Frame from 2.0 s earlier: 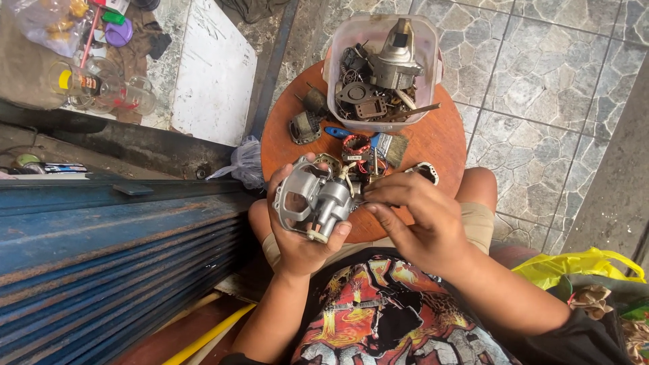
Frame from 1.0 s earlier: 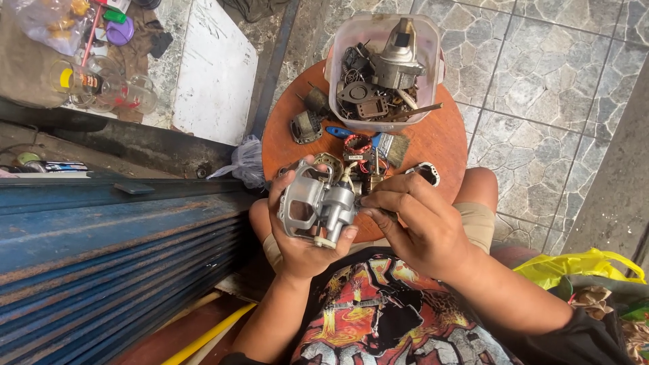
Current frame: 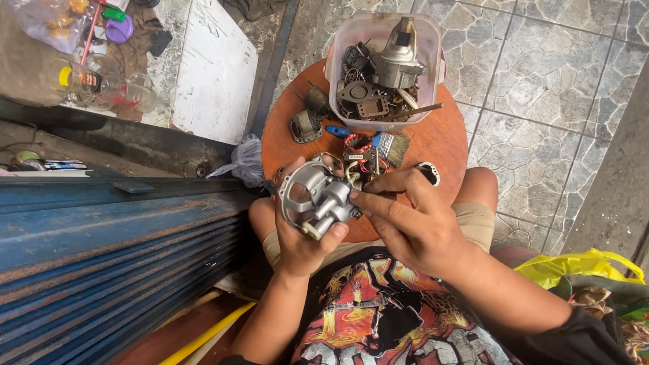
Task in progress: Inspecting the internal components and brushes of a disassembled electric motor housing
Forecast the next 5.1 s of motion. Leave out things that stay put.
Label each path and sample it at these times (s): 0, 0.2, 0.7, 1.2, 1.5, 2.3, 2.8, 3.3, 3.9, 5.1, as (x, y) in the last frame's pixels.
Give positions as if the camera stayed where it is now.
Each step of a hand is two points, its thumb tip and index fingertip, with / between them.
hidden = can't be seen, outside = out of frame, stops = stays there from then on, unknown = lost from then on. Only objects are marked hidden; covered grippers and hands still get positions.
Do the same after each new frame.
silver metal motor housing: (318, 201) (321, 193) (327, 195) (330, 195) (332, 194) (337, 199) (343, 201) (327, 194) (330, 192) (330, 201)
small piece of sandpaper: (367, 189) (371, 189) (391, 185) (387, 193) (387, 190) (384, 196) (391, 186) (379, 191) (375, 188) (382, 205)
left hand: (346, 227)/(300, 160) (344, 216)/(307, 156) (349, 214)/(323, 161) (338, 210)/(321, 160) (329, 210)/(319, 155) (345, 215)/(336, 161) (341, 214)/(351, 171) (328, 205)/(327, 164) (337, 205)/(337, 166) (342, 212)/(344, 176)
right hand: (370, 205)/(357, 199) (384, 187)/(371, 183) (383, 188)/(383, 176) (380, 199)/(389, 187) (374, 199)/(383, 179) (359, 199)/(365, 193) (374, 193)/(378, 178) (363, 203)/(365, 182) (367, 192)/(369, 185) (366, 209)/(369, 204)

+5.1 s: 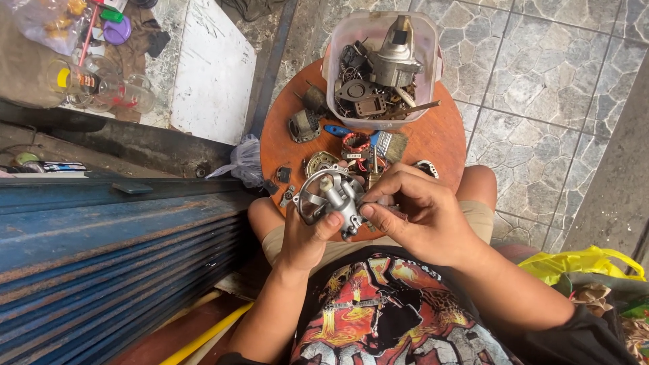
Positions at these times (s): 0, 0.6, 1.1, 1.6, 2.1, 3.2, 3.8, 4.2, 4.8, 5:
left hand: (340, 210)/(341, 174) (339, 211)/(346, 181) (341, 211)/(345, 182) (346, 210)/(347, 184) (343, 210)/(343, 181) (341, 214)/(350, 188) (340, 216)/(348, 189) (340, 215)/(348, 186) stops

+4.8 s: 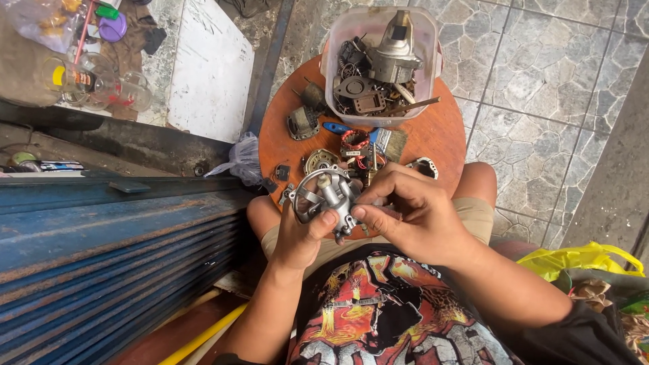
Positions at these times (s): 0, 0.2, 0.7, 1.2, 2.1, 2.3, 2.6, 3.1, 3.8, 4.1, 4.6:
right hand: (353, 209)/(360, 205) (354, 208)/(359, 204) (360, 198)/(366, 196) (357, 209)/(362, 204) (358, 206)/(363, 203) (359, 206)/(364, 205) (360, 201)/(365, 199) (354, 205)/(359, 205) (360, 208)/(363, 205) (363, 203)/(368, 201) (354, 211)/(359, 208)

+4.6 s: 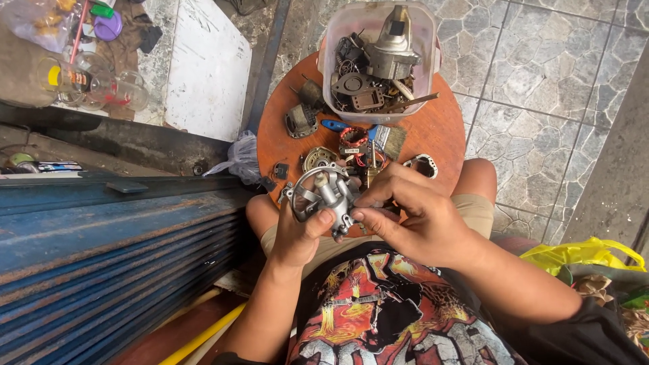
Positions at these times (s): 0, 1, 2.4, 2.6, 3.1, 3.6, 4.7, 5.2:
small piece of sandpaper: (377, 210) (381, 199) (381, 210) (379, 208) (375, 193) (366, 209) (375, 213) (378, 210)
left hand: (337, 205)/(345, 175) (340, 201)/(345, 177) (337, 206)/(342, 174) (334, 208)/(341, 176) (320, 213)/(335, 155) (324, 208)/(331, 151) (322, 214)/(339, 161) (327, 209)/(342, 166)
right hand: (353, 209)/(358, 206) (364, 195)/(368, 194) (360, 204)/(362, 203) (359, 205)/(362, 204) (355, 196)/(362, 192) (348, 207)/(350, 205) (353, 212)/(356, 209) (354, 208)/(357, 205)

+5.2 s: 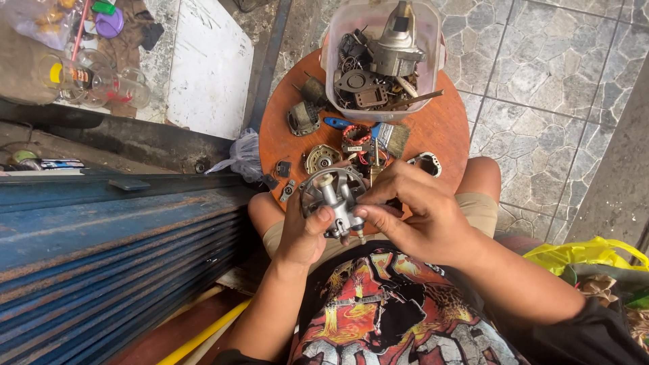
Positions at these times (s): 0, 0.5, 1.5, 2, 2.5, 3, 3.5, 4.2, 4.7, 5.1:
silver metal motor housing: (333, 201) (324, 196) (327, 196) (322, 196) (328, 202) (317, 200) (320, 198) (323, 203) stops
small piece of sandpaper: (379, 209) (367, 212) (372, 206) (366, 208) stops
left hand: (328, 208)/(342, 164) (331, 205)/(338, 163) (330, 200)/(332, 163) (330, 205)/(332, 168) (331, 212)/(332, 164) (315, 209)/(326, 169) (326, 206)/(328, 173) (329, 212)/(333, 181) (326, 213)/(334, 176) (327, 212)/(334, 184)
right hand: (356, 207)/(359, 204) (346, 211)/(348, 208) (349, 204)/(352, 201) (347, 204)/(344, 203) (492, 297)/(455, 257) (371, 236)/(353, 208) (345, 205)/(344, 197) (349, 221)/(350, 212) stops

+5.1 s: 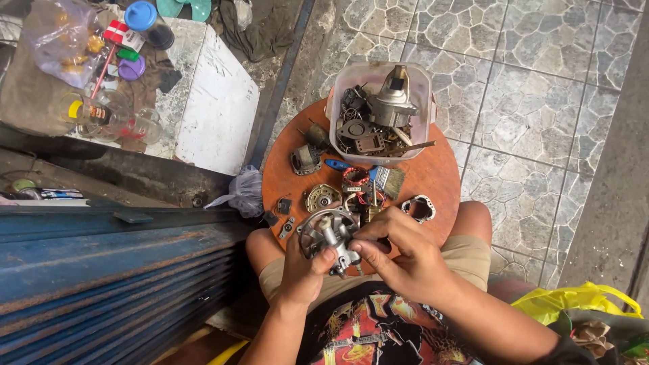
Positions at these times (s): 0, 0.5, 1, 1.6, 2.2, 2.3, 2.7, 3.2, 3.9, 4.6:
left hand: (334, 247)/(339, 221) (333, 246)/(335, 203) (334, 245)/(330, 199) (332, 244)/(333, 204) (333, 245)/(331, 204) (329, 247)/(327, 205) (340, 245)/(336, 205) (341, 245)/(339, 207) (337, 246)/(336, 218) (335, 245)/(339, 214)
right hand: (356, 252)/(356, 244) (354, 253)/(357, 243) (355, 254)/(359, 244) (353, 253)/(356, 242) (352, 238)/(352, 236) (350, 241)/(350, 238) (363, 239)/(366, 233) (360, 248)/(366, 241) (364, 243)/(370, 238) (359, 251)/(362, 243)

